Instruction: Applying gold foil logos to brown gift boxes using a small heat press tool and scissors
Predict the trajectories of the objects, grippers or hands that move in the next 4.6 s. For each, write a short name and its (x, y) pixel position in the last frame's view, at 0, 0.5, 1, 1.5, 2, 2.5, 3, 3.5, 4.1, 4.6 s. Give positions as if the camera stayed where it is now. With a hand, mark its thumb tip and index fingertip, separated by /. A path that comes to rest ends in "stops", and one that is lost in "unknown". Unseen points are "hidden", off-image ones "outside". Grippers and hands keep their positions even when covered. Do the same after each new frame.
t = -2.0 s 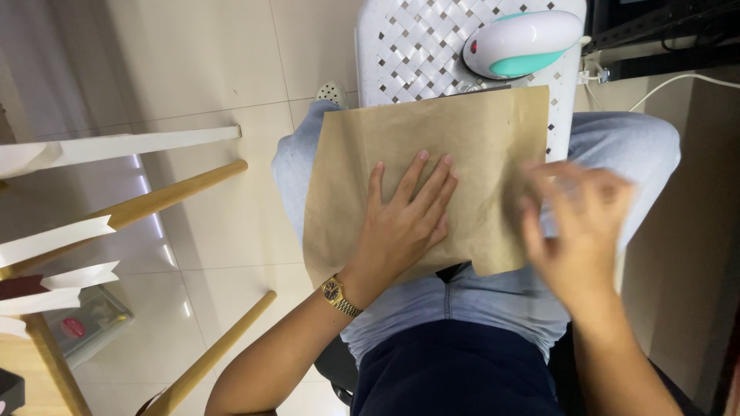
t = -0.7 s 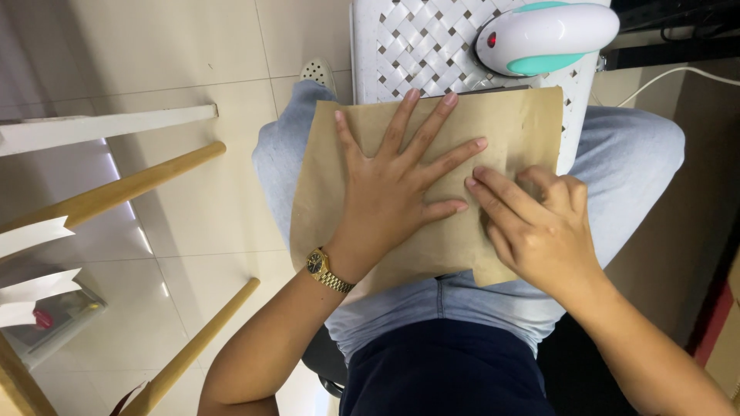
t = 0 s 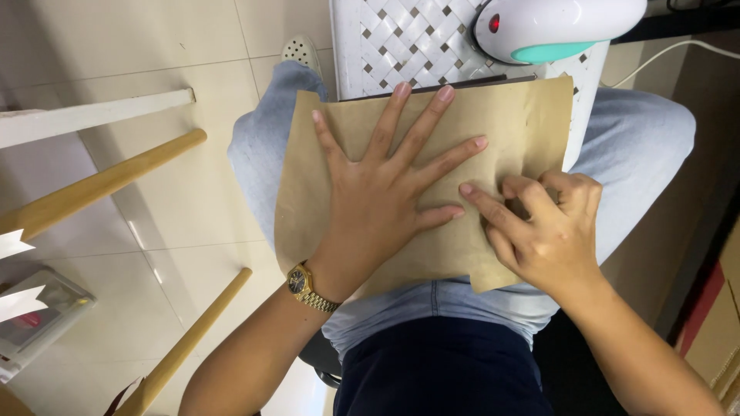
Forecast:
tan kraft paper sheet: (422, 188) (425, 186) (417, 193) (400, 192) (382, 188) stops
white and teal mini heat press: (557, 25) (557, 25) (545, 132) (534, 232) (497, 216) (494, 217) (487, 217) (475, 213) (475, 225) (480, 217)
left hand: (475, 216)/(487, 136) (473, 220)/(492, 137) (463, 224)/(489, 138) (455, 229)/(481, 141) (449, 229)/(475, 139) (449, 229)/(473, 141) (448, 232)/(472, 139) stops
right hand: (495, 202)/(469, 188) (540, 62)/(596, 2) unknown

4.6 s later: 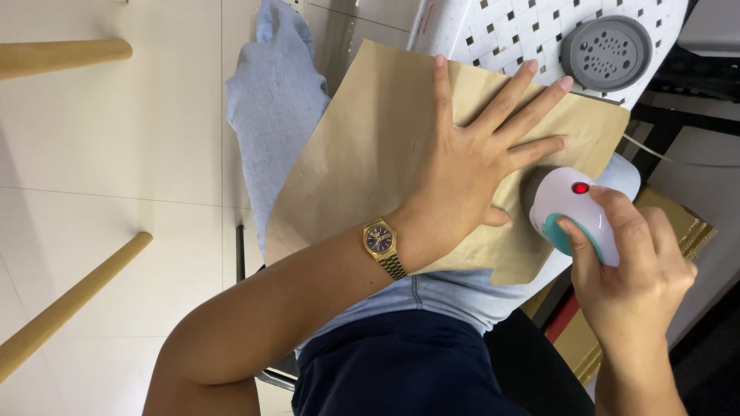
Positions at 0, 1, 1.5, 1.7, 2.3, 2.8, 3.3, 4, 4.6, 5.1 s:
tan kraft paper sheet: (439, 166) (438, 166) (438, 167) (437, 167) (456, 178) (478, 183) (493, 185) (475, 225) (448, 292) (480, 296)
white and teal mini heat press: (576, 213) (569, 217) (565, 217) (566, 206) (678, 69) (626, 55) (643, 60) (651, 60) stops
left hand: (502, 227)/(570, 135) (504, 228)/(570, 136) (505, 229)/(571, 135) (504, 228)/(569, 135) (503, 228)/(579, 139) (504, 228)/(586, 137) (494, 227)/(586, 116) (515, 291)/(552, 284) (380, 347)/(402, 338) (402, 350)/(426, 341)
right hand: (561, 218)/(597, 195) (556, 225)/(591, 201) (555, 224)/(588, 201) (556, 213)/(591, 187) (670, 102)/(724, 49) (639, 74)/(682, 18) (679, 92)/outside (598, 248)/(652, 178) (596, 306)/(581, 303) (628, 331)/(596, 312)

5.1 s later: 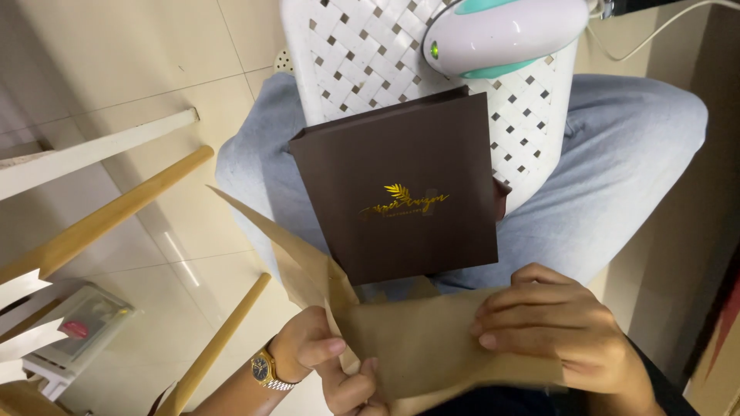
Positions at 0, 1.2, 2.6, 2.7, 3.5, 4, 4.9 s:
tan kraft paper sheet: (387, 329) (386, 206) (343, 228) (344, 226) (333, 221) stops
white and teal mini heat press: (504, 35) (504, 35) outside (563, 227) (462, 209) (464, 225) (465, 230)
left hand: (358, 378)/(360, 372) (418, 208)/(405, 164) (423, 243)/(368, 164) (428, 251)/(370, 164) (427, 256)/(359, 160) (433, 259)/(365, 159) (433, 262)/(366, 158)
right hand: (505, 365)/(482, 341) (479, 187)/(504, 215) outside (546, 276)/(580, 218) (433, 232)/(435, 187) (438, 246)/(435, 205) (440, 251)/(436, 208)

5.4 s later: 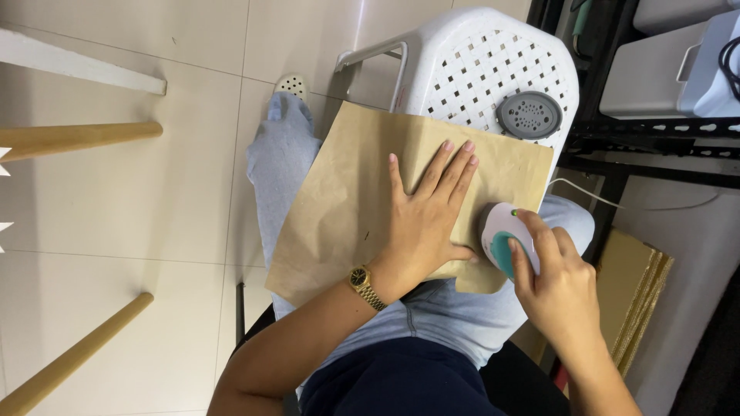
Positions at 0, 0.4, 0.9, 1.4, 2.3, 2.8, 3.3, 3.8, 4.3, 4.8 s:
tan kraft paper sheet: (404, 206) (404, 206) (406, 206) (407, 207) (407, 207) (413, 210) (392, 230) (316, 195) (313, 192) (328, 196)
white and teal mini heat press: (511, 240) (512, 242) (514, 237) (518, 225) (515, 241) (607, 143) (553, 119) (553, 124) (551, 123) (569, 123)
left hand: (470, 257)/(476, 157) (472, 258)/(477, 156) (470, 257)/(476, 157) (471, 259)/(478, 157) (472, 258)/(479, 158) (469, 262)/(482, 161) (372, 243)/(343, 176) (302, 221)/(233, 175) (299, 215)/(284, 176) (309, 212)/(311, 181)
right hand: (514, 243)/(520, 212) (516, 244)/(523, 213) (517, 242)/(524, 210) (521, 234)/(526, 201) (516, 248)/(521, 213) (607, 170)/(629, 121) (563, 138)/(558, 103) (563, 146)/(554, 108) (560, 146)/(547, 110) (582, 187)/(594, 178)

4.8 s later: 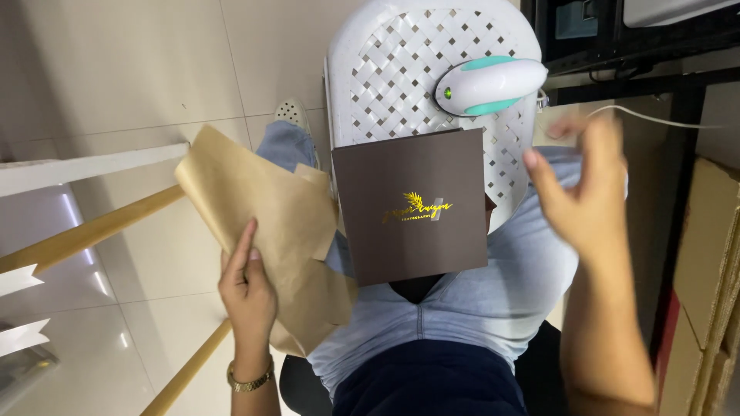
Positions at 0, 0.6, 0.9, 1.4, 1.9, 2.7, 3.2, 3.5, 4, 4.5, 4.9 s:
tan kraft paper sheet: (272, 231) (254, 272) (200, 285) (24, 387) hidden outside outside hidden outside hidden hidden
brown gift box with gold logo: (412, 207) (401, 192) (397, 234) (344, 395) hidden hidden hidden hidden hidden hidden hidden
left hand: (254, 252)/(250, 222) (243, 304)/(207, 267) (198, 311)/(144, 278) outside unknown
right hand: (520, 160)/(536, 143) (459, 249)/(447, 239) (462, 312)/(447, 261) outside unknown

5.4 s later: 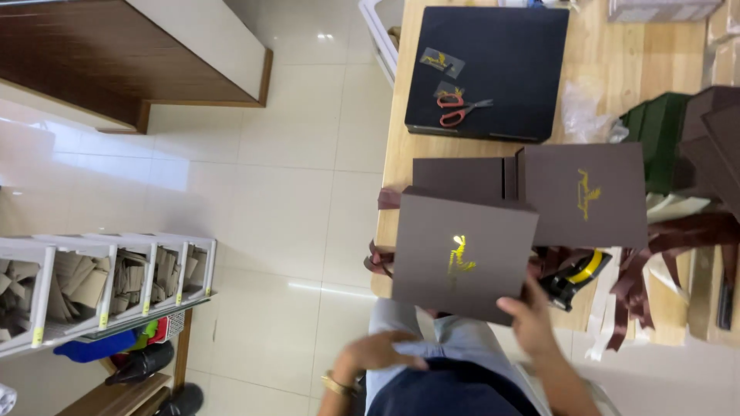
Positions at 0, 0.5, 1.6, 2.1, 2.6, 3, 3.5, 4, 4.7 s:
brown gift box with gold logo: (462, 257) (418, 247) (450, 200) stops
red-handled scissors: (459, 110) (459, 110) (459, 110) (459, 110) (459, 110) (464, 107) (454, 119) (438, 135) (344, 96)
clear film with gold foil logo: (442, 62) (442, 62) (442, 62) (445, 57) (439, 59) (415, 55) (423, 17) (416, 14) outside
left hand: (424, 366)/(416, 338) (365, 216)/(370, 210) (412, 84)/(414, 63) (432, 58)/(441, 43) (426, 64)/(425, 43) (402, 62)/(407, 44) (404, 25)/(421, 16) (394, 24)/(415, 10) outside
right hand: (499, 300)/(510, 266) (507, 305)/(475, 264) (452, 327)/(457, 328) (371, 270)/(373, 266) (410, 101)/(418, 93) (437, 92)/(443, 91) (446, 110)/(460, 118) (427, 124)/(428, 133) (308, 63)/(350, 55)

